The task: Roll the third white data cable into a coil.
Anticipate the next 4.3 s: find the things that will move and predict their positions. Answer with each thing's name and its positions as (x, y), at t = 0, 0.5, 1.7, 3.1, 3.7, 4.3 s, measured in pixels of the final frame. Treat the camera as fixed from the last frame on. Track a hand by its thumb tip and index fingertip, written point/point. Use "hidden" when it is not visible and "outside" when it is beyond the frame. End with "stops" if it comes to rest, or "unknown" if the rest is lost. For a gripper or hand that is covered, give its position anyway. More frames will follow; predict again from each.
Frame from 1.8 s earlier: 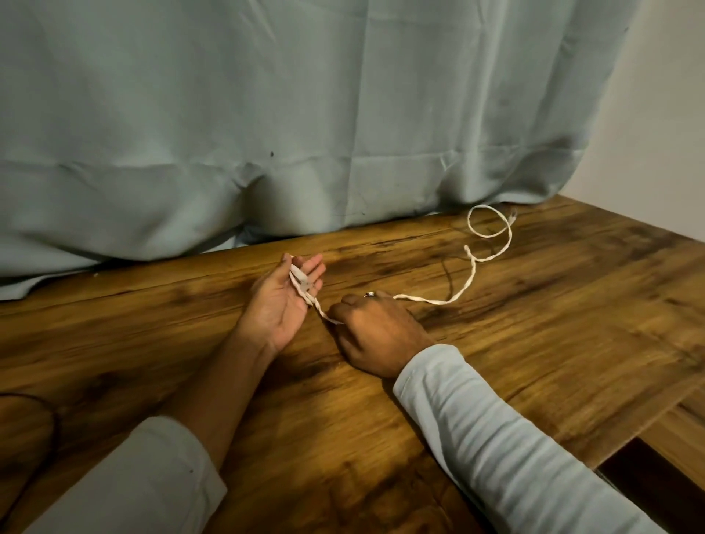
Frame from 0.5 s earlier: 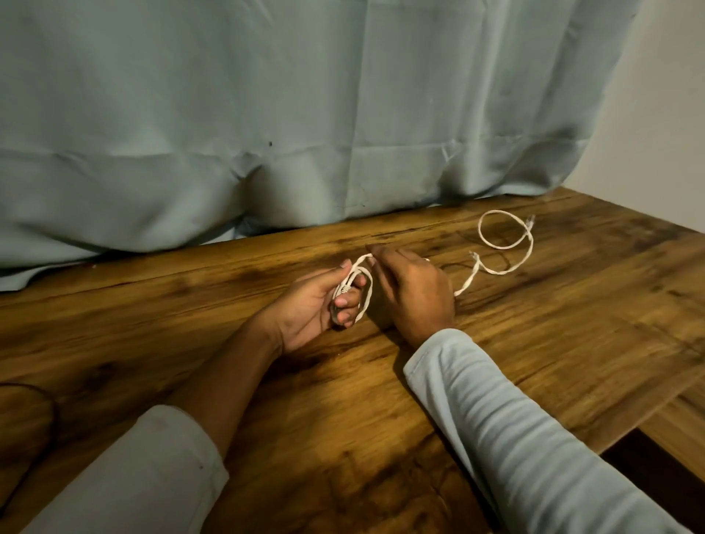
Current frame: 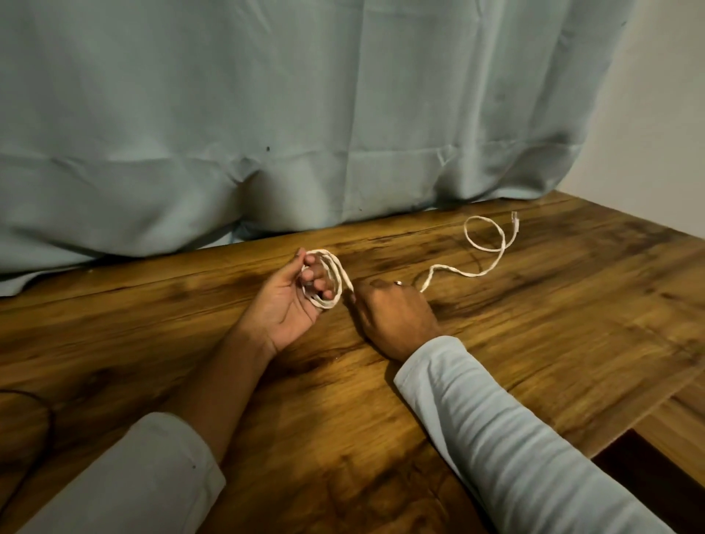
white data cable: (334, 277) (317, 283) (304, 277) (330, 277) (324, 282) (346, 287)
left hand: (308, 250)/(314, 260) (317, 257)/(334, 259) (287, 240)/(297, 246) (316, 247)/(328, 258) (326, 257)/(337, 270) (347, 259)/(353, 292)
right hand: (350, 293)/(358, 295) (341, 321)/(326, 313) (340, 302)/(345, 301) (352, 293)/(360, 300) (330, 309)/(329, 300) (369, 269)/(366, 257)

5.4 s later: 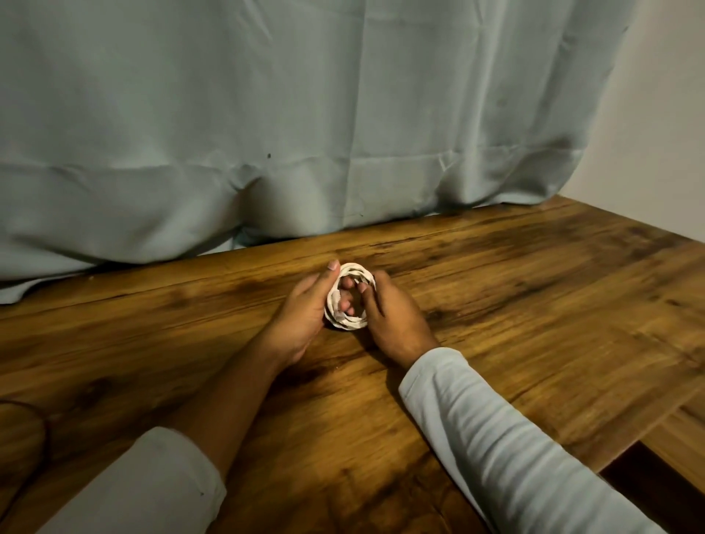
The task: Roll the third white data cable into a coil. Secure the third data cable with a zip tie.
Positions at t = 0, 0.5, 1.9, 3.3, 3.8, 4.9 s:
white data cable: (350, 296) (353, 297) (349, 301) outside (41, 345) (186, 300)
black zip tie: (47, 429) (47, 429) (47, 429) outside (167, 346) (261, 314)
left hand: (337, 262)/(354, 286) (351, 285)/(351, 291) (346, 294)/(354, 303) outside outside/(36, 338) (150, 287)/(180, 296)
right hand: (361, 282)/(359, 287) (370, 288)/(373, 286) (364, 289)/(374, 293) (17, 434)/(13, 442) (207, 365)/(198, 368) (276, 315)/(282, 323)

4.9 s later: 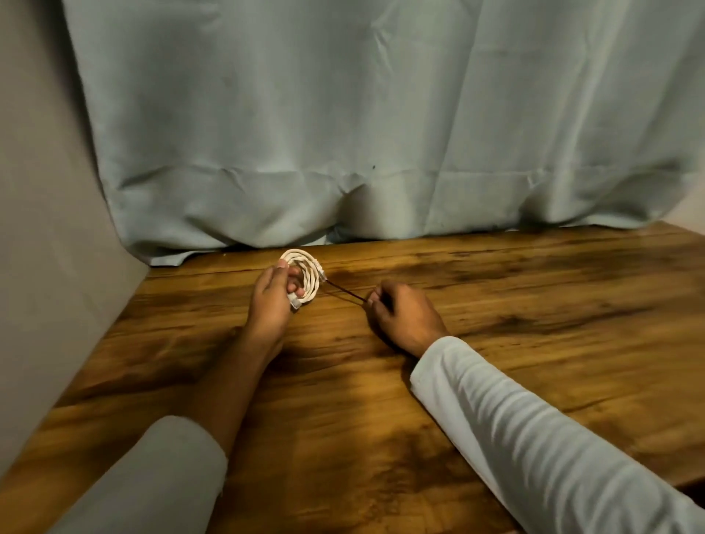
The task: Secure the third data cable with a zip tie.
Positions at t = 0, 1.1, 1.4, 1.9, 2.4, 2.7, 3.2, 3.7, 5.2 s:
white data cable: (303, 276) (424, 277) (433, 269) (435, 269) (403, 268) (401, 265) (397, 265) (392, 262) (438, 278)
black zip tie: (357, 296) (432, 311) (437, 303) (436, 294) (423, 272) (427, 260) (396, 294) (396, 292) (439, 312)
left hand: (280, 262)/(299, 272) (411, 253)/(414, 265) (415, 255)/(423, 267) (424, 257)/(431, 269) (391, 249)/(397, 263) (386, 250)/(392, 261) (385, 250)/(390, 263) (378, 247)/(383, 259) (436, 275)/(432, 279)
right hand: (370, 298)/(374, 306) (432, 277)/(422, 282) (430, 275)/(424, 274) (427, 277)/(424, 277) (447, 271)/(448, 270) (471, 266)/(456, 250) (468, 269)/(463, 260) (429, 322)/(439, 323) (470, 265)/(463, 255)

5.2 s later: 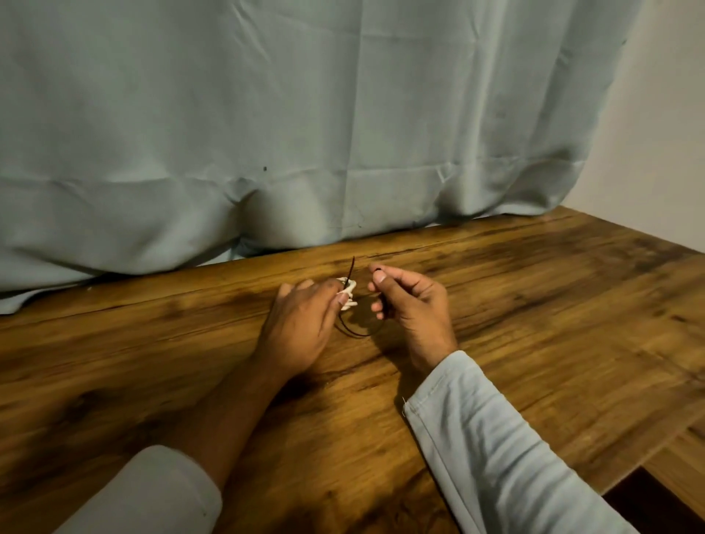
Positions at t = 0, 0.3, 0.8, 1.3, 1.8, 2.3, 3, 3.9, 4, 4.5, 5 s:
white data cable: (347, 294) (342, 295) (348, 297) (351, 296) (355, 299) (367, 306) (358, 303) (375, 317) (381, 320) (385, 323) (367, 320)
black zip tie: (351, 333) (358, 332) (363, 334) (363, 334) (363, 344) (369, 295) (378, 282) (422, 268) (423, 270) (424, 273) (384, 263)
left hand: (343, 292)/(343, 295) (344, 302)/(345, 298) (354, 306)/(348, 304) (356, 307)/(352, 304) (357, 306)/(356, 303) (364, 299)/(366, 303) (351, 290)/(363, 288) (372, 292)/(384, 301) (378, 292)/(389, 305) (397, 305)/(396, 306) (368, 293)/(370, 301)
right hand: (378, 277)/(371, 266) (383, 279)/(377, 271) (383, 281)/(377, 276) (383, 280)/(378, 274) (371, 296)/(369, 285) (384, 282)/(390, 277) (425, 264)/(429, 262) (410, 272)/(404, 277) (410, 273)/(404, 281) (406, 278)/(401, 291) (376, 281)/(362, 285)

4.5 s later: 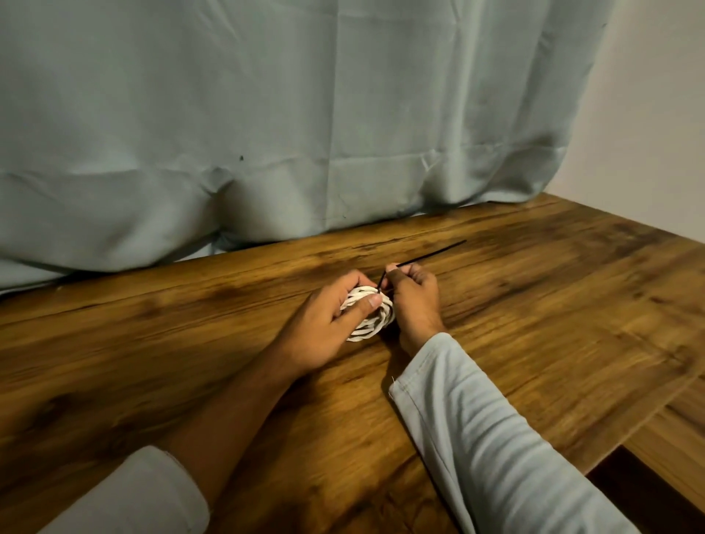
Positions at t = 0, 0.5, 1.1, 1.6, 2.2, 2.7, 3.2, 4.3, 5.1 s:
white data cable: (369, 314) (351, 311) (360, 311) (360, 319) (366, 321) (363, 318) (347, 313) (356, 319) (357, 322)
black zip tie: (408, 262) (367, 252) (397, 237) (384, 245) (385, 236) (380, 252) (359, 257) (374, 245) (351, 289)
left hand: (380, 295)/(380, 296) (351, 283)/(353, 291) (360, 285)/(366, 271) (360, 291)/(367, 282) (363, 293)/(360, 292) (357, 290)/(357, 279) (338, 282)/(342, 278) (349, 295)/(348, 294) (349, 294)/(348, 293)
right hand: (390, 268)/(385, 281) (359, 271)/(345, 275) (372, 266)/(368, 277) (370, 264)/(368, 279) (368, 274)/(366, 287) (359, 280)/(371, 276) (344, 287)/(340, 298) (359, 280)/(357, 289) (356, 283)/(352, 298)

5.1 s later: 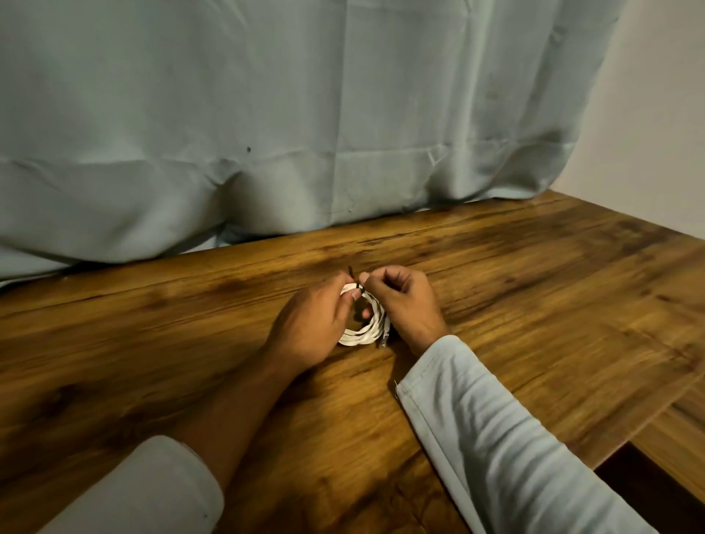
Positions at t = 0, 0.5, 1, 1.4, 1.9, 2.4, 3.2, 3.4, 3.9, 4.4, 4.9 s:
white data cable: (363, 316) (358, 313) (358, 312) (357, 310) (360, 315) (368, 319) (358, 316) (356, 314) (356, 313) (344, 274) (343, 293)
black zip tie: (358, 283) (358, 287) (355, 285) (353, 284) (371, 264) (379, 266) (361, 290) (360, 291) (355, 285) (361, 264) (362, 292)
left hand: (357, 288)/(355, 287) (352, 285)/(350, 284) (346, 274)/(347, 295) (343, 272)/(349, 297) (356, 286)/(352, 295) (364, 295)/(355, 295) (353, 285)/(353, 286) (351, 283)/(352, 286) (346, 275)/(350, 296) (345, 266)/(346, 262) (355, 300)/(361, 281)
right hand: (363, 277)/(359, 291) (356, 305)/(351, 302) (356, 307)/(350, 304) (353, 293)/(360, 277) (364, 273)/(362, 284) (370, 277)/(368, 295) (360, 309)/(354, 305) (358, 306)/(354, 307) (348, 296)/(351, 292) (364, 271)/(365, 267) (370, 290)/(365, 293)

